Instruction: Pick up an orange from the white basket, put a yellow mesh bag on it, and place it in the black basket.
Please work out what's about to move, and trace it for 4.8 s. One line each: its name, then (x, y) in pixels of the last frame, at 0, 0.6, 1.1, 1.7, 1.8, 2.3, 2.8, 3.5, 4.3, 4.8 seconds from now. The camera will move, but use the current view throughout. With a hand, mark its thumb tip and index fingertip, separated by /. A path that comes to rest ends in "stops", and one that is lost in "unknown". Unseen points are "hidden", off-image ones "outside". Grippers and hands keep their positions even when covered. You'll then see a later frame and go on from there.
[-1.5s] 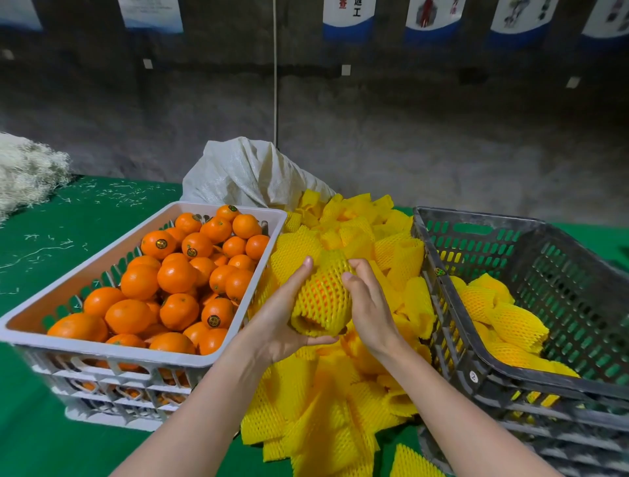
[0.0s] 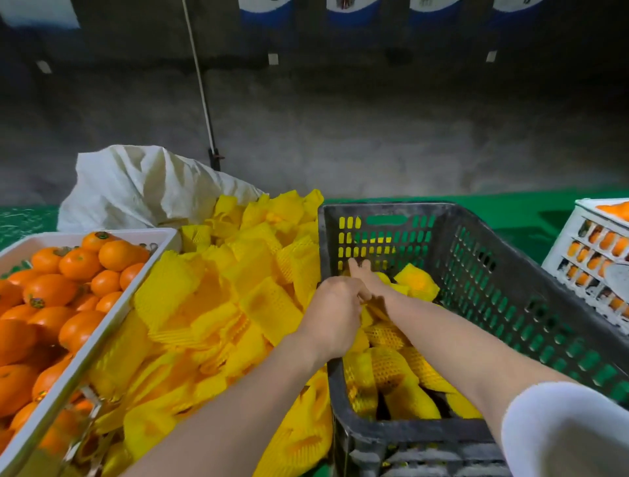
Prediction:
orange: (84, 330) (84, 330) (84, 330) (84, 330) (84, 330) (109, 332) (64, 319) (91, 333) (121, 338) (136, 351)
yellow mesh sleeve: hidden hidden hidden (71, 394) (41, 393) (64, 395) (43, 421) (63, 423) (99, 377) (130, 358)
left hand: (355, 300)/(369, 288) (296, 294)/(304, 287) (149, 350)/(152, 343) (57, 374)/(67, 361) (42, 361)/(47, 346) (65, 347)/(113, 309) (47, 330)/(44, 303) (49, 324)/(84, 330) (68, 319)/(134, 314) (94, 316)/(134, 317)
right hand: (344, 280)/(352, 260) (303, 230)/(299, 222) (254, 293)/(251, 290) (90, 324)/(77, 339) (52, 336)/(52, 350) (82, 345)/(100, 353) (56, 345)/(53, 366) (50, 361)/(31, 372) (93, 337)/(110, 345) (142, 305)/(133, 322)

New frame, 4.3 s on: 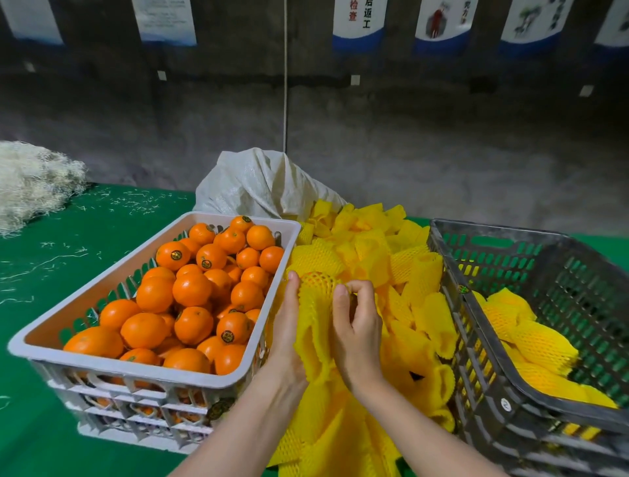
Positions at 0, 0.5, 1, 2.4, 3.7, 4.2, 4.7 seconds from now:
orange: (316, 297) (321, 310) (322, 311) (331, 322) (524, 260) (485, 341) hidden
yellow mesh sleeve: (316, 320) (330, 312) (327, 317) (331, 324) (532, 264) (495, 339) hidden
left hand: (296, 274)/(316, 281) (305, 276)/(326, 283) (297, 271)/(307, 294) (332, 288)/(351, 299) (507, 283)/(510, 283) (503, 305)/(514, 303) (347, 291)/(351, 286)
right hand: (336, 287)/(336, 297) (343, 274)/(338, 285) (339, 287)/(316, 291) (343, 278)/(338, 301) (508, 270)/(529, 246) (504, 370)/(489, 324) (428, 300)/(422, 299)

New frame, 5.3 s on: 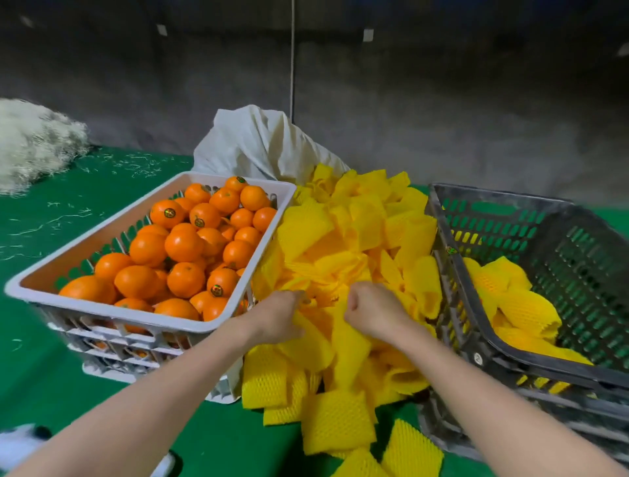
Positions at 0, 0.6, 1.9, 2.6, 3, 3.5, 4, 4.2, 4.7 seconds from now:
orange: (185, 245) (185, 245) (245, 227) (325, 256) (329, 265) (337, 282) (341, 284) (342, 291) (347, 292)
yellow mesh sleeve: (349, 339) (277, 265) (230, 277) (349, 290) (314, 287) (342, 280) (346, 285) (342, 289) (347, 286)
left hand: (308, 330)/(310, 294) (280, 245)/(262, 243) (226, 204)/(253, 218) (337, 272)/(334, 236) unknown
right hand: (350, 309)/(350, 307) (282, 246)/(296, 244) (238, 237)/(228, 228) (352, 240)/(356, 244) (337, 257)/(351, 282) (355, 246)/(351, 258) (353, 274)/(343, 268) (353, 253)/(332, 260) (354, 253)/(338, 266)

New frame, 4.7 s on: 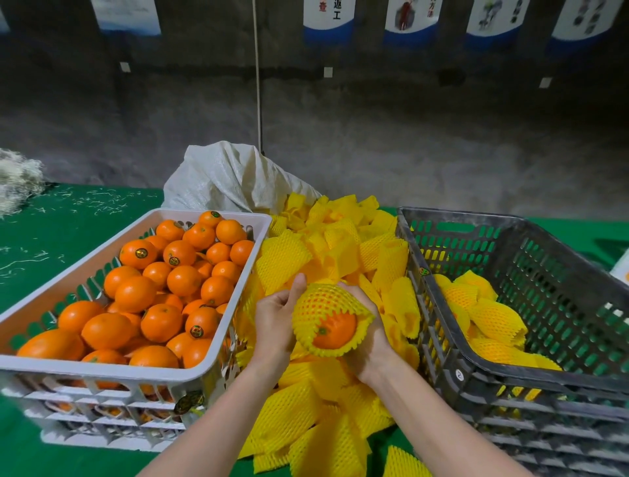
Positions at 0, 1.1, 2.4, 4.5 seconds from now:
orange: (330, 321) (484, 229) hidden hidden
yellow mesh sleeve: (330, 317) (477, 232) hidden hidden
orange with sticker: (139, 254) (139, 254) (139, 254) (193, 263)
yellow mesh sleeve: hidden hidden (285, 415) (194, 298)
left hand: (300, 274)/(311, 307) (421, 259)/(434, 259) (302, 285)/(309, 288) (187, 254)/(195, 256)
right hand: (335, 282)/(321, 298) (454, 234)/(481, 204) (306, 401)/(320, 380) (215, 261)/(221, 268)

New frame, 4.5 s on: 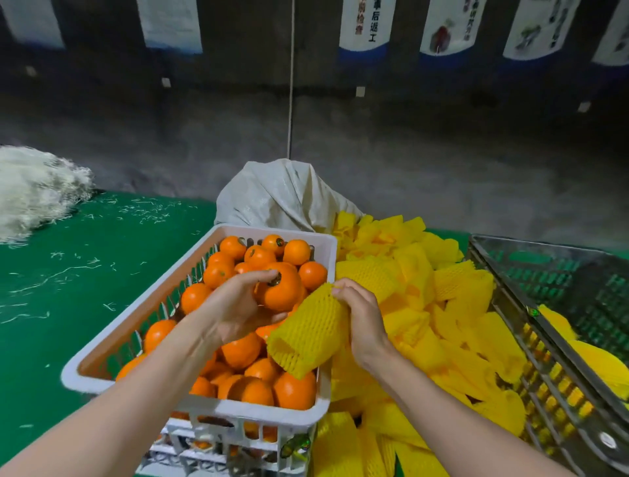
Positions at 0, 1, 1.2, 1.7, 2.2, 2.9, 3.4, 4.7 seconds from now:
orange with sticker: (278, 286) (449, 371) (454, 353) (473, 360) (455, 363) (455, 345) (463, 351) outside
yellow mesh sleeve: (309, 331) (488, 395) (490, 385) (471, 374) (462, 363) (458, 345) (462, 348) outside
left hand: (281, 279)/(284, 280) (453, 349)/(435, 326) (470, 357)/(427, 328) (442, 324)/(432, 320) (425, 318)/(443, 329) (413, 305)/(413, 350) (420, 301)/(428, 327) (574, 290)/(558, 269)
right hand: (329, 292)/(335, 299) (467, 338)/(453, 342) (484, 333)/(475, 343) (469, 317)/(470, 334) (457, 334)/(432, 345) (455, 318)/(436, 306) (465, 321)/(458, 318) (598, 294)/outside

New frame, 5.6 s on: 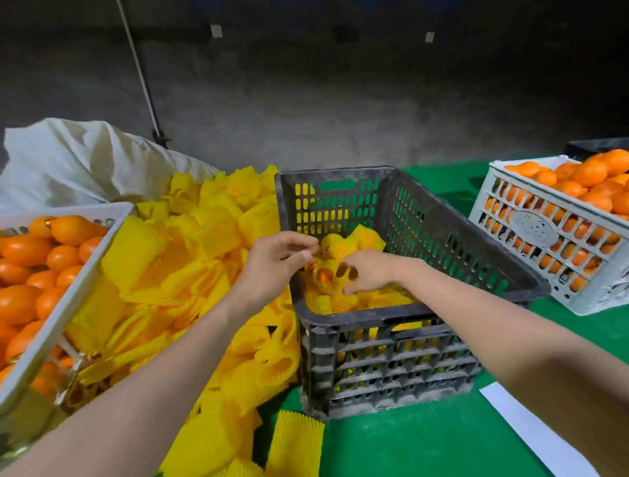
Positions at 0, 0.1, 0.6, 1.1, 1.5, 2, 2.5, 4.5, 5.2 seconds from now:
orange with sticker: outside outside outside outside outside outside outside (114, 304) (116, 303)
yellow mesh sleeve: hidden hidden hidden (111, 321) outside outside outside (122, 304) (128, 313)
left hand: (309, 250)/(319, 242) (281, 237)/(288, 229) (122, 286)/(129, 279) (124, 305)/(81, 314) (2, 291)/outside outside outside (89, 277)/(109, 275) (90, 262)/(71, 315)
right hand: (341, 289)/(339, 269) (317, 250)/(318, 243) (200, 369)/(208, 343) (118, 292)/(131, 272) outside outside outside (130, 271)/(129, 285) (99, 281)/(103, 273)

